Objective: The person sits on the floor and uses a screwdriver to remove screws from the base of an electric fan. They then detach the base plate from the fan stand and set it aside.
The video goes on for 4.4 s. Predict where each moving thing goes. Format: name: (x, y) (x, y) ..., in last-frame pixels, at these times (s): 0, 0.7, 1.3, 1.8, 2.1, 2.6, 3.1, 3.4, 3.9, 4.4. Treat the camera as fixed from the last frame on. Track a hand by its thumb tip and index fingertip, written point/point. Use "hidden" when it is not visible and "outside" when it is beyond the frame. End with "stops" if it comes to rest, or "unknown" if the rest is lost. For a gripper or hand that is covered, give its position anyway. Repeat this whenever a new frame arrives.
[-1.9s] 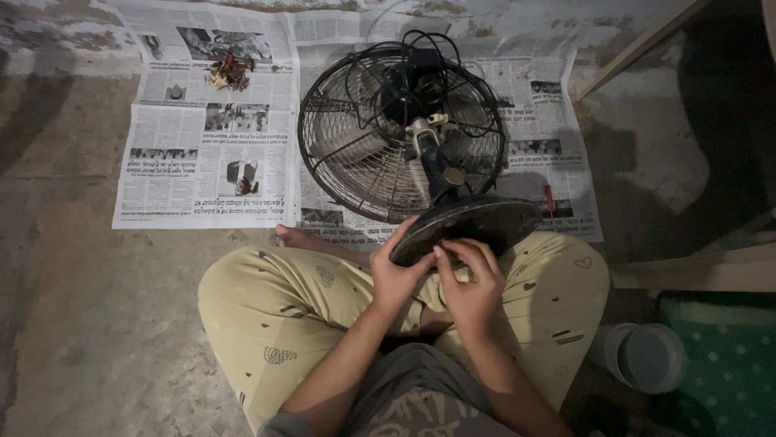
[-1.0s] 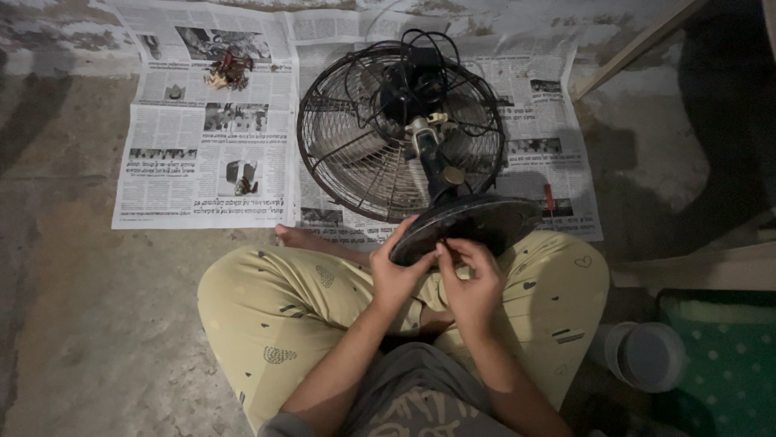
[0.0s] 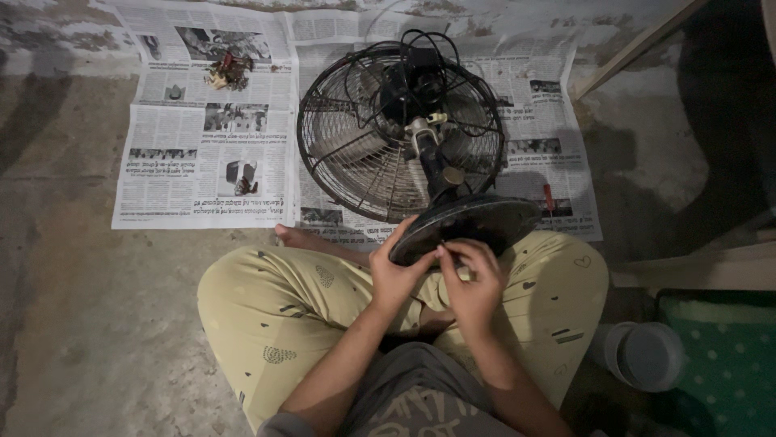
black electric table fan: (415, 141) (402, 144) (390, 151) (402, 137) (418, 137) (428, 135) (427, 137) (424, 135) (420, 140) (424, 142)
red-handled screwdriver: (549, 202) (549, 202) (549, 202) (549, 202) (549, 202) (569, 190) (588, 179) (661, 163) (597, 254) (596, 251)
small screw: (441, 244) (295, 248) (253, 182) hidden hidden hidden hidden hidden hidden hidden
right hand: (442, 251)/(449, 243) (306, 253)/(309, 240) (257, 184)/(254, 176) (275, 309)/(267, 296) (553, 221)/(551, 216) (561, 205)/(557, 184) (575, 196)/(572, 196) (620, 196)/(642, 182) (549, 246)/(571, 248) (551, 238)/(564, 236)

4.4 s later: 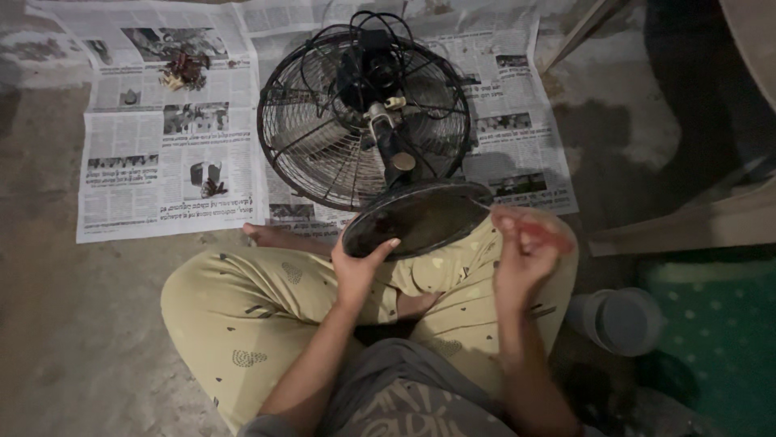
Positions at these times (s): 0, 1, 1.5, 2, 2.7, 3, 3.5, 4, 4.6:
black electric table fan: (376, 131) (374, 131) (372, 133) (372, 133) (369, 133) (368, 131) (359, 128) (322, 135) (325, 142)
round dark base plate: (420, 221) (418, 234) (408, 257) (415, 279) (421, 293) (431, 308) (332, 285) (99, 177) (143, 194)
red-handled screwdriver: (529, 228) (492, 197) (476, 266) (469, 334) (470, 373) (481, 385) (454, 377) (136, 200) (169, 240)
left hand: (394, 241)/(371, 216) (395, 244)/(372, 216) (337, 254)/(360, 216) (322, 250)/(360, 216) (320, 245)/(358, 215) (323, 248)/(361, 216) (342, 241)/(375, 217) (333, 230)/(361, 207) (338, 235)/(364, 217)
right hand: (507, 218)/(519, 215) (482, 208)/(474, 197) (461, 271)/(468, 265) (448, 313)/(457, 308) (450, 366)/(457, 333) (461, 385)/(466, 345) (391, 330)/(388, 323) (92, 192)/(83, 193) (135, 234)/(131, 227)

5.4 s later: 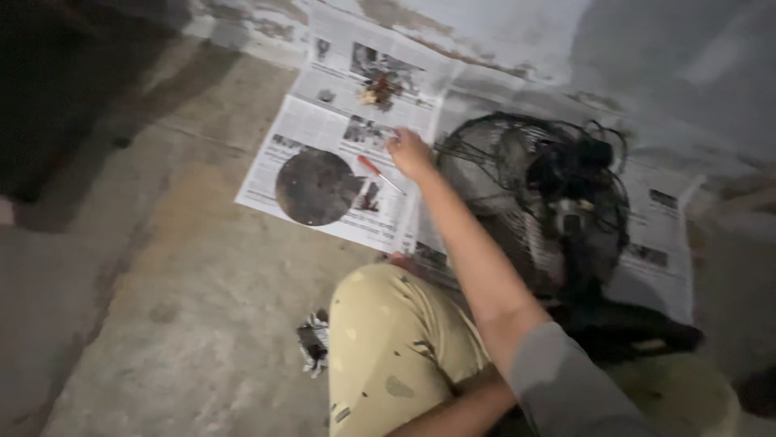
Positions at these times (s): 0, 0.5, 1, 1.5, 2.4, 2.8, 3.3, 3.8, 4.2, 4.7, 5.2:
black electric table fan: (552, 225) (571, 230) (570, 217) (565, 221) (533, 225) (539, 216) (516, 223) (528, 220) stops
left hand: (530, 326)/(541, 314) (535, 321)/(553, 309) (552, 323)/(563, 302) (513, 326)/(513, 303) (449, 322)/(467, 306) (520, 316)/(501, 294) (512, 337)/(478, 310) (486, 336)/(487, 322) (466, 316)/(477, 300) (448, 298)/(452, 285) (418, 279)/(435, 258)
right hand: (389, 138)/(396, 130) (675, 79)/(665, 85) (629, 155)/(614, 152) (614, 133)/(589, 138) (580, 146)/(569, 144) (588, 145)/(578, 143) (585, 152)/(578, 153) stops

